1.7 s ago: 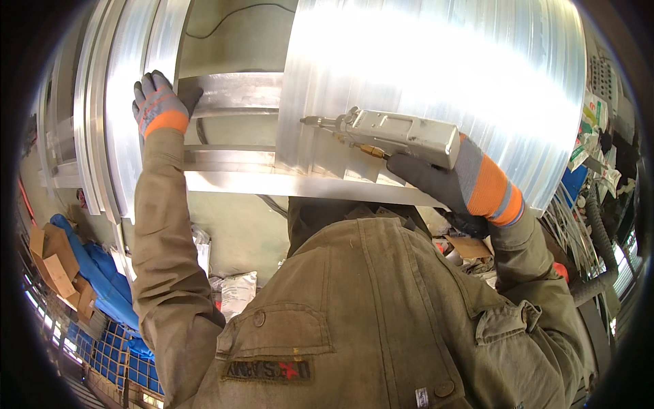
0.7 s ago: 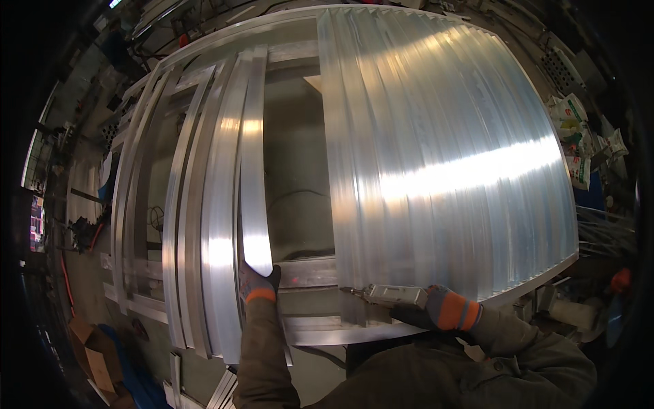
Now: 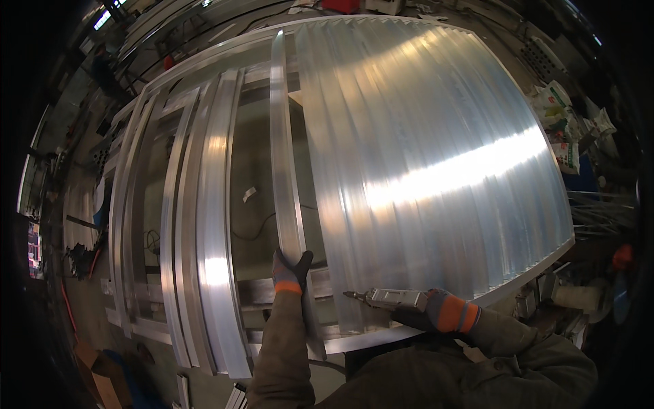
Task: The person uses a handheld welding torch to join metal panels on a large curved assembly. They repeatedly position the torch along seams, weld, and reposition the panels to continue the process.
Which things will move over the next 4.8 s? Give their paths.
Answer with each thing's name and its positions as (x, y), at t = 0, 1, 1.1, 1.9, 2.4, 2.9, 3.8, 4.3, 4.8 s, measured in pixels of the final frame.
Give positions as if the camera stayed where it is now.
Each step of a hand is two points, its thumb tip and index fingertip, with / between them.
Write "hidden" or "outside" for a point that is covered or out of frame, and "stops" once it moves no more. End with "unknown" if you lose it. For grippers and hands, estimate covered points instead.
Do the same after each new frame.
handheld laser welding torch: (391, 299) (394, 295) (395, 295) (395, 290) (394, 292) (397, 282) (375, 286) (350, 291) (338, 295)
long aluminum slat: (283, 169) (292, 162) (292, 162) (293, 159) (296, 162) (300, 201) (303, 205) (306, 211) (306, 215)
left hand: (311, 254)/(280, 246) (317, 240)/(290, 233) (318, 241)/(292, 233) (318, 242)/(292, 235) (322, 241)/(292, 232) (323, 240)/(286, 229) (323, 237)/(291, 224) stops
right hand: (402, 320)/(402, 308) (425, 313)/(427, 308) (423, 312)/(424, 306) (418, 309)/(421, 300) (426, 309)/(424, 301) (400, 297)/(396, 288) (385, 305)/(374, 293) (360, 312)/(352, 302) (346, 306)/(358, 307)

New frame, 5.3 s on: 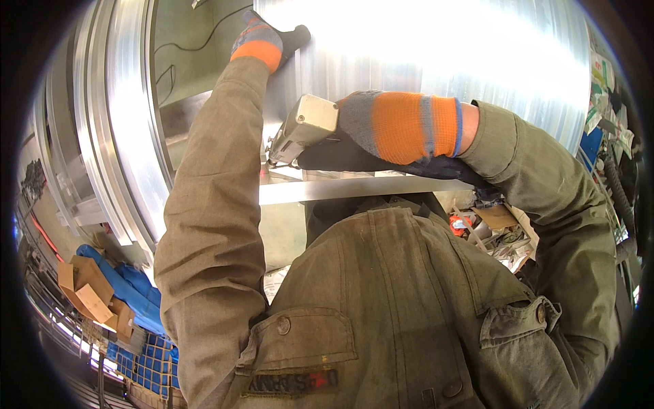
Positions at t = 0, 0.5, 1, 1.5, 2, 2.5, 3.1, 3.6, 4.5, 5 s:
handheld laser welding torch: (301, 130) (292, 139) (291, 140) (291, 141) (294, 140) (298, 139) (304, 138) (311, 136) (324, 136) (352, 134)
left hand: (306, 33)/(248, 23) (303, 34)/(251, 23) (289, 34)/(252, 24) (300, 33)/(250, 22) (301, 33)/(247, 21) (301, 33)/(250, 21) (300, 34)/(248, 22) (291, 32)/(252, 24) (296, 32)/(239, 19) (300, 30)/(243, 16)
right hand: (354, 153)/(331, 130) (342, 152)/(326, 140) (337, 150)/(320, 139) (335, 152)/(316, 141) (337, 151)/(319, 142) (315, 161)/(324, 152) (317, 159)/(323, 156) (323, 160)/(331, 156) (335, 165)/(343, 158) (366, 165)/(355, 149)

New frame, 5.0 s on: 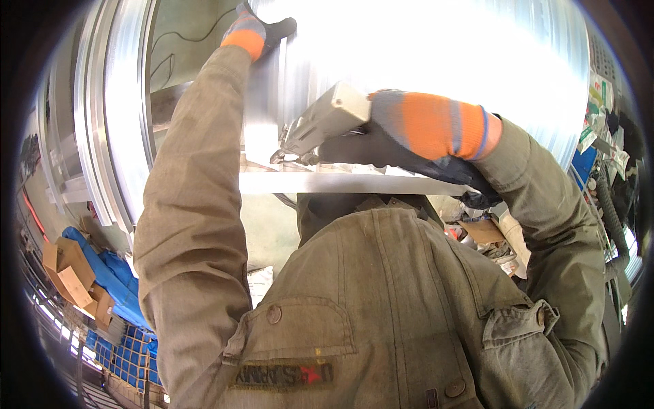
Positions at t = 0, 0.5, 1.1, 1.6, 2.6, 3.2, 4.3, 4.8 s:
handheld laser welding torch: (323, 123) (442, 130) (482, 175) (510, 231) (484, 243) (398, 138) (332, 193) (347, 184)
long aluminum slat: (269, 7) outside stops
long aluminum slat: (128, 36) (128, 36) (128, 36) (128, 36) (128, 36) (108, 68) outside outside
left hand: (291, 26)/(241, 10) (231, 172)/(209, 186) (353, 137)/(324, 125) (342, 123)/(319, 114) (329, 115)/(317, 116) (166, 149)/(134, 151) (200, 130)/(170, 120) (227, 98)/(197, 89)
right hand: (333, 153)/(327, 140) (448, 163)/(441, 138) (469, 200)/(471, 181) (489, 240)/(492, 226) (461, 255)/(471, 239) (393, 174)/(393, 161) (320, 221)/(334, 196) (334, 215)/(350, 189)

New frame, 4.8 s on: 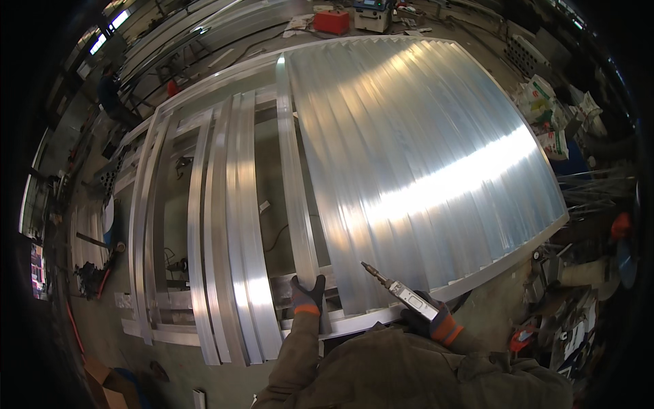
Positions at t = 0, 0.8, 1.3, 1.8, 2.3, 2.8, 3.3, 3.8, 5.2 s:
handheld laser welding torch: (406, 296) (406, 293) (410, 287) (412, 284) (411, 279) (407, 281) (386, 269) (360, 276) (335, 294)
long aluminum slat: (292, 184) (292, 180) (294, 203) (304, 209) (305, 208) (308, 208) (307, 211) (310, 215) (315, 222)
left hand: (323, 277)/(298, 275) (322, 273)/(296, 271) (320, 275)/(295, 269) (333, 268)/(305, 259) (335, 267)/(309, 259) (338, 266)/(309, 259) (335, 269)/(304, 261) (335, 269)/(306, 264) (340, 271)/(316, 255)
right hand: (405, 314)/(409, 298) (404, 311)/(408, 296) (407, 303)/(408, 286) (409, 300)/(409, 284) (411, 296)/(411, 280) (408, 297)/(406, 281) (389, 290)/(385, 275) (364, 295)/(356, 282) (353, 307)/(352, 296)

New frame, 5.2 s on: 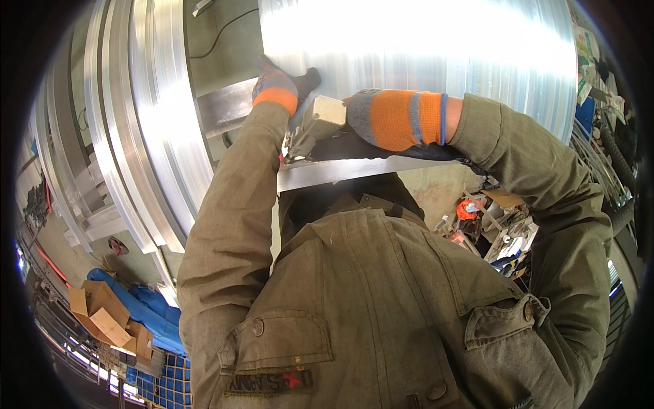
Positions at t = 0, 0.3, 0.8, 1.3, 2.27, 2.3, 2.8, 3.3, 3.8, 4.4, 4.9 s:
handheld laser welding torch: (313, 127) (313, 127) (314, 128) (315, 128) (326, 126) (327, 126) (334, 125) (340, 123) (348, 123) (367, 120) (393, 127)
long aluminum slat: (277, 10) (277, 12) (277, 14) (277, 14) (276, 14) (276, 14) (275, 15) (274, 14) (275, 13) outside outside
left hand: (306, 79)/(271, 56) (306, 78)/(273, 54) (316, 76)/(263, 66) (315, 76)/(262, 64) (318, 77)/(259, 64) (318, 78)/(260, 63) (311, 73)/(267, 73) (313, 76)/(252, 64) (312, 76)/(253, 65) (310, 75)/(253, 64) (195, 111)/(170, 101)
right hand: (346, 155)/(339, 132) (345, 136)/(338, 127) (347, 151)/(342, 138) (324, 154)/(335, 144) (360, 133)/(352, 128) (361, 134)/(352, 128) (363, 148)/(351, 135) (369, 144)/(350, 137) (360, 152)/(355, 142) (398, 143)/(392, 131) (396, 159)/(389, 133)

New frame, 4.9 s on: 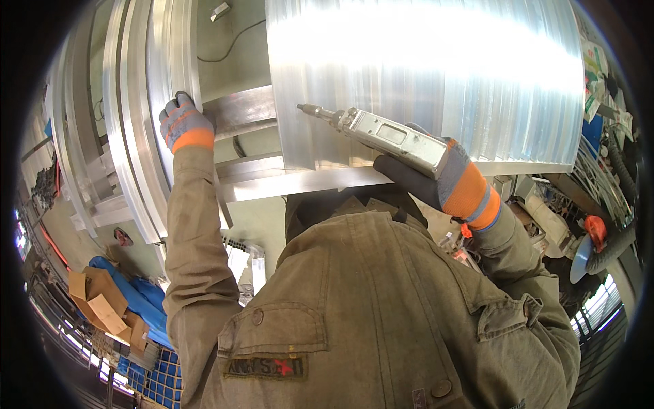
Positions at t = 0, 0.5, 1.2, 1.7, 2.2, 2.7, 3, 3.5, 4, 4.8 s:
handheld laser welding torch: (384, 137) (362, 157) (329, 142) (317, 144) (317, 144) (321, 144) (325, 143) (346, 136) (370, 124) (364, 127)
long aluminum slat: (183, 39) (192, 40) (196, 68) (197, 69) (198, 70) (198, 71) (198, 70) (193, 57) outside outside
left hand: (205, 113)/(183, 101) (212, 91)/(175, 91) (224, 85)/(183, 91) (227, 88)/(186, 91) (226, 86)/(184, 90) (225, 87)/(183, 91) (224, 86)/(182, 91) (224, 86)/(179, 92) (236, 98)/(194, 100) (259, 55)/(216, 58)
right hand: (385, 168)/(381, 142) (401, 179)/(397, 169) (341, 164)/(344, 149) (333, 165)/(336, 151) (339, 167)/(343, 156) (348, 166)/(352, 158) (359, 166)/(362, 159) (383, 163)/(387, 156) (408, 162)/(407, 153) (393, 162)/(388, 152)

